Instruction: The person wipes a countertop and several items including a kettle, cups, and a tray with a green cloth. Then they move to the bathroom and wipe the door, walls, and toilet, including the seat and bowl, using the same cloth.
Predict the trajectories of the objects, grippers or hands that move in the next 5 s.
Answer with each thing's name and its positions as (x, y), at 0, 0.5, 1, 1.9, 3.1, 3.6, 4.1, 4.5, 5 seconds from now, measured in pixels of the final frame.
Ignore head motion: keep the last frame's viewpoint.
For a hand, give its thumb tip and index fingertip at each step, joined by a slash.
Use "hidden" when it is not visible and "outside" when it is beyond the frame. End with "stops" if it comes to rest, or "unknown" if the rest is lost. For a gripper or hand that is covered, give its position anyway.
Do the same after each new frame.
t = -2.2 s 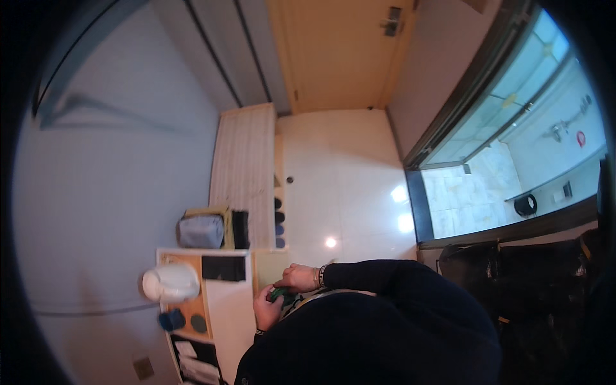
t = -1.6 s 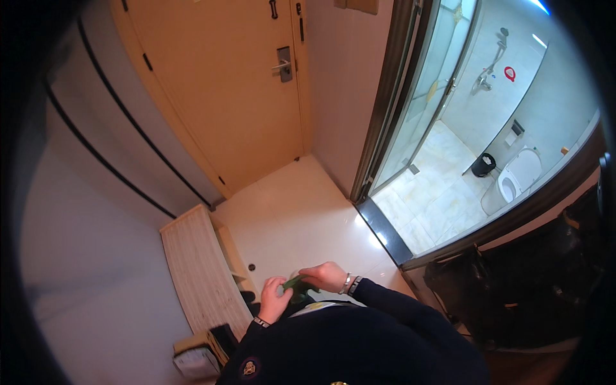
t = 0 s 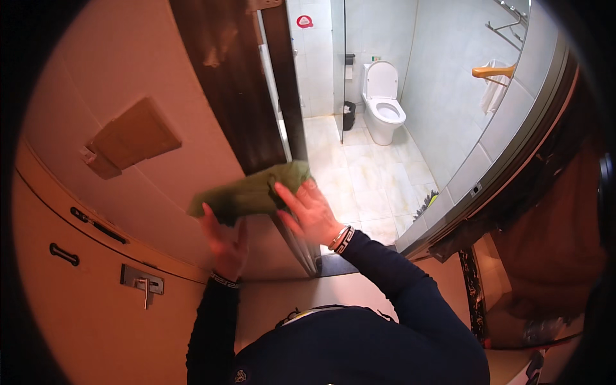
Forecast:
green cloth: (248, 194) (220, 154) (164, 121) (203, 63) (266, 184) (282, 211) (278, 196) (286, 203) (326, 214)
left hand: (242, 219)/(203, 201) (218, 187)/(182, 161) (183, 155)/(141, 139) (214, 119)/(185, 73) (273, 216)/(263, 187) (290, 241)/(286, 214) (298, 218)/(296, 191) (300, 227)/(300, 204) (334, 233)/(338, 216)
right hand: (280, 209)/(277, 179) (247, 175)/(242, 141) (202, 148)/(184, 112) (234, 114)/(247, 72) (280, 208)/(285, 179) (294, 222)/(293, 195) (295, 196)/(307, 166) (304, 207)/(314, 186) (357, 225)/(358, 215)

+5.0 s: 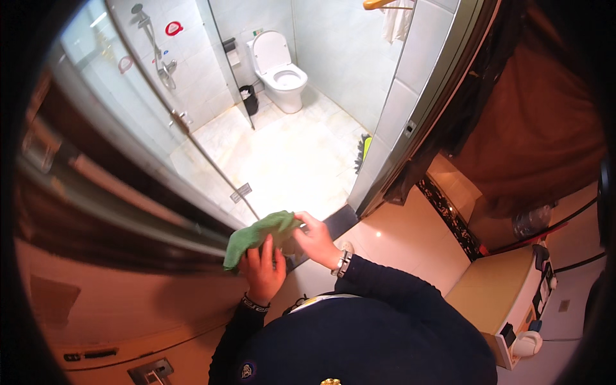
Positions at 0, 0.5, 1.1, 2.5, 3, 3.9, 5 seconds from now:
green cloth: (258, 234) (434, 72) (402, 131) (298, 42) (319, 32) (385, 5) (431, 31)
left hand: (275, 249)/(270, 234) (425, 104)/(434, 79) (392, 140)/(407, 121) (292, 53)/(295, 43) (313, 38)/(316, 39) (378, 8)/(382, 1) (416, 25)/(425, 23)
right hand: (295, 228)/(291, 217) (456, 96)/(466, 89) (397, 149)/(398, 142) (304, 37)/(304, 32) (330, 23)/(330, 20) (384, 9)/(390, 3) (430, 43)/(442, 46)

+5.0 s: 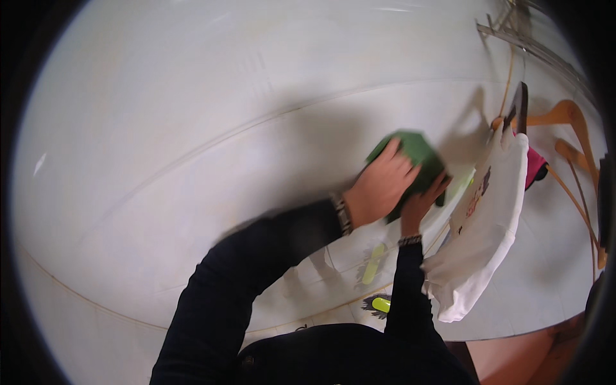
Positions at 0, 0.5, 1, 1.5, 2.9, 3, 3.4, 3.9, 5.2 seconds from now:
green cloth: (414, 164) (258, 235) (127, 203) (198, 287) (199, 304) (164, 293) (179, 285) (118, 235) (126, 291)
left hand: (400, 187)/(417, 165) (256, 259)/(241, 239) (150, 234)/(105, 220) (210, 292)/(180, 288) (209, 300)/(197, 307) (176, 292)/(159, 301) (193, 284)/(163, 278) (141, 240)/(100, 234) (138, 295)/(112, 286)
right hand: (417, 184)/(442, 171) (281, 251)/(280, 223) (161, 217)/(128, 194) (211, 288)/(192, 285) (209, 309)/(193, 307) (182, 298)/(163, 293) (200, 292)/(182, 283) (155, 262)/(135, 240) (146, 305)/(130, 296)

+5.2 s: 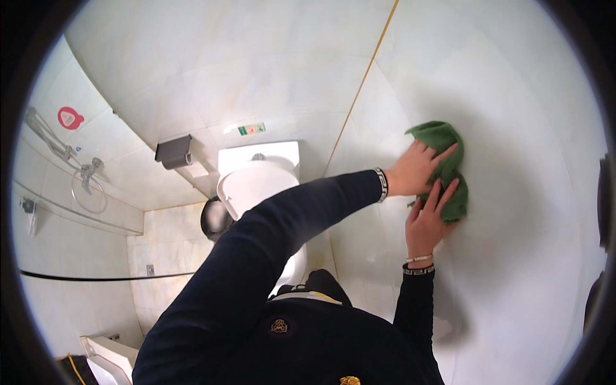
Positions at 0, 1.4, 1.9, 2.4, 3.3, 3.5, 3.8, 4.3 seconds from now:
green cloth: (445, 168) (301, 65) (277, 156) (266, 165) (246, 177) (234, 171) (249, 166) (238, 169)
white toilet lid: (258, 187) (258, 187) (262, 198) (259, 216) (257, 220) (257, 221) (257, 219) (256, 212)
left hand: (435, 186)/(455, 145) (281, 84)/(286, 58) (272, 187)/(257, 178) (271, 223)/(257, 214) (273, 223)/(263, 216) (273, 225)/(263, 217) (271, 223)/(262, 216) (266, 214)/(258, 207)
right hand: (423, 200)/(440, 180) (310, 71)/(320, 55) (291, 171)/(292, 163) (278, 184)/(277, 181) (260, 184)/(260, 163) (228, 184)/(224, 163) (250, 165)/(252, 147) (235, 187)/(230, 166)

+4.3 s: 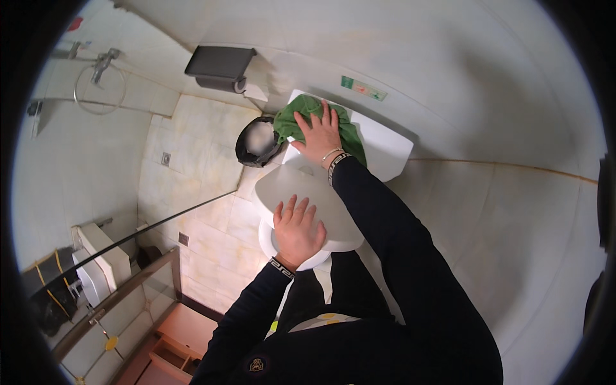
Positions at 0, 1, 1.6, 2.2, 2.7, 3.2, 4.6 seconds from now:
green cloth: (313, 122) (363, 157) (333, 166) (344, 186) (336, 172) (310, 162) (287, 143)
white toilet lid: (308, 204) (307, 210) (302, 221) (301, 236) (310, 235) (305, 236) (300, 241)
left hand: (319, 224)/(313, 208) (304, 239)/(301, 225) (316, 269)/(305, 244) (282, 296)/(291, 283) stops
right hand: (297, 145)/(302, 113) (351, 168)/(356, 145) (305, 178)/(298, 168) (318, 189)/(327, 179) (330, 177)/(333, 173) (299, 169)/(299, 166) (291, 152)/(289, 145)

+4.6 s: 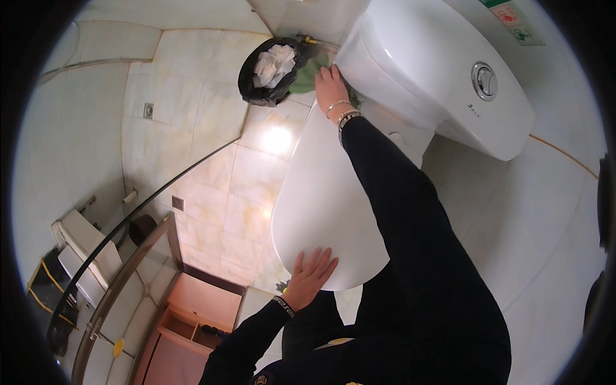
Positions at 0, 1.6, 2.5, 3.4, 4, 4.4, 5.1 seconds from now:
green cloth: (318, 75) (460, 156) (423, 116) (426, 134) (382, 42) (351, 14) (376, 137)
white toilet lid: (332, 202) (367, 211) (371, 209) (355, 194) (347, 189) (362, 173) (379, 171)
left hand: (317, 277)/(335, 260) (337, 306)/(342, 274) (335, 307)/(341, 273) (353, 277)/(361, 264) (365, 266)/(366, 255) (406, 238)/(410, 222) (401, 211)/(445, 200)
right hand: (323, 87)/(320, 78) (471, 160)/(474, 149) (428, 112)/(425, 109) (444, 139)/(442, 128) (407, 54)/(413, 28) (367, 27)/(355, 6) (400, 202)/(382, 179)

